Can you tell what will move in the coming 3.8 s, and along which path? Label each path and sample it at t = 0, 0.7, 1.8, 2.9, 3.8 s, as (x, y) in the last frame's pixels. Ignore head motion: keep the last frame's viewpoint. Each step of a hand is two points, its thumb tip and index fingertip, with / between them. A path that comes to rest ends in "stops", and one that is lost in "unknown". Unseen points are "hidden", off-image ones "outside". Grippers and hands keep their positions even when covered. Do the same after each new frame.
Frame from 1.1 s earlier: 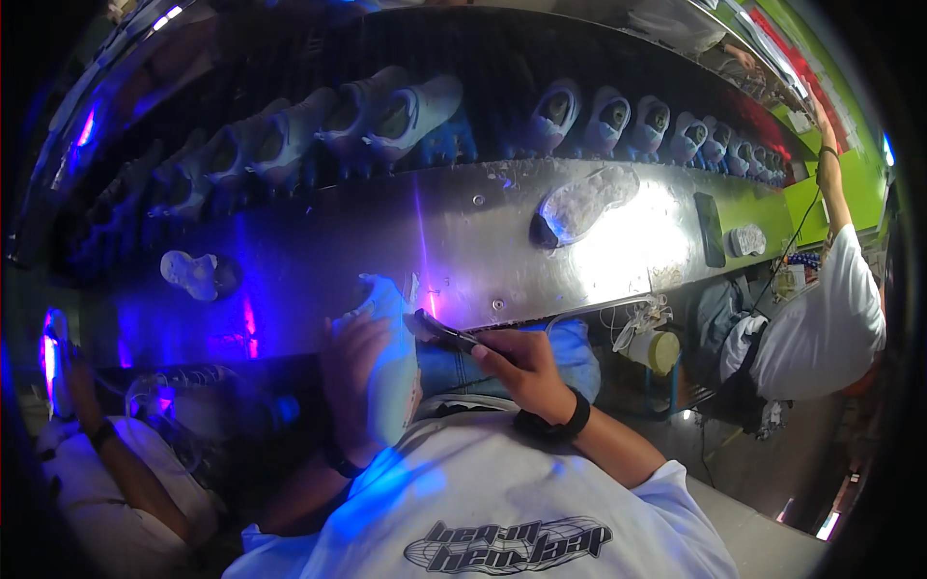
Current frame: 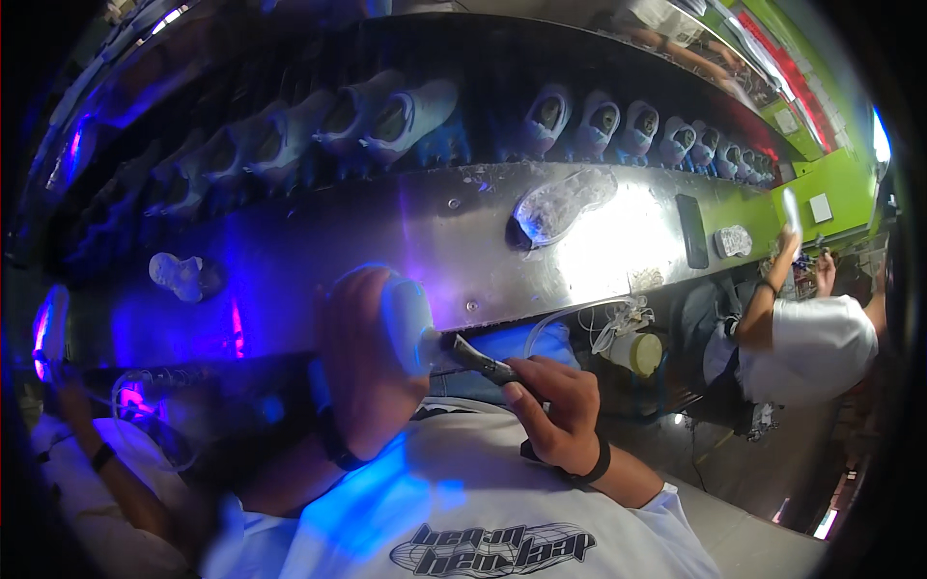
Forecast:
black-handled brush: (485, 363) (447, 277) (446, 298) (483, 326) (531, 283)
white sneaker: (401, 321) (381, 257) (376, 313) (370, 294) (393, 297)
left hand: (408, 334)/(390, 273) (397, 295)/(389, 236) (369, 340)/(353, 251) (336, 268)/(346, 233) (360, 314)/(415, 329)
right hand: (506, 386)/(502, 368) (474, 300)/(467, 277) (478, 317)/(477, 302) (536, 348)/(534, 322) (582, 296)/(572, 266)

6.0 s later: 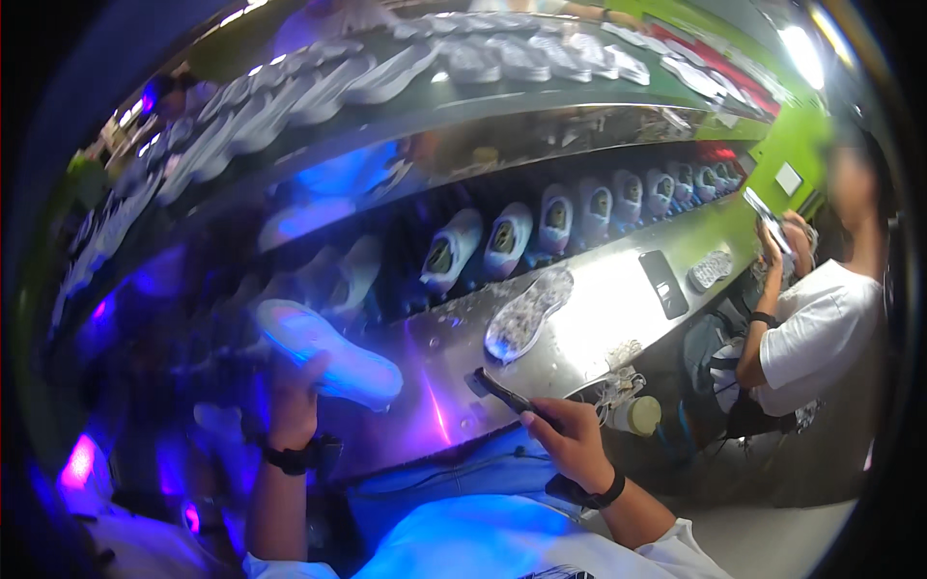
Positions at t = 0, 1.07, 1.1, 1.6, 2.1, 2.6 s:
black-handled brush: (505, 395) (419, 453) (419, 451) (420, 479) (441, 483) (416, 430)
white sneaker: (330, 355) (380, 477) (380, 478) (375, 477) (384, 455) (376, 423)
left hand: (322, 355)/(314, 333) (393, 485)/(366, 463) (392, 485)/(366, 463) (386, 483)/(364, 457) (389, 462)/(360, 426) (373, 439)/(354, 400)
right hand: (526, 417)/(526, 411) (438, 460)/(438, 455) (437, 456)/(438, 451) (444, 486)/(444, 481) (459, 494)/(454, 480) (444, 441)/(436, 422)

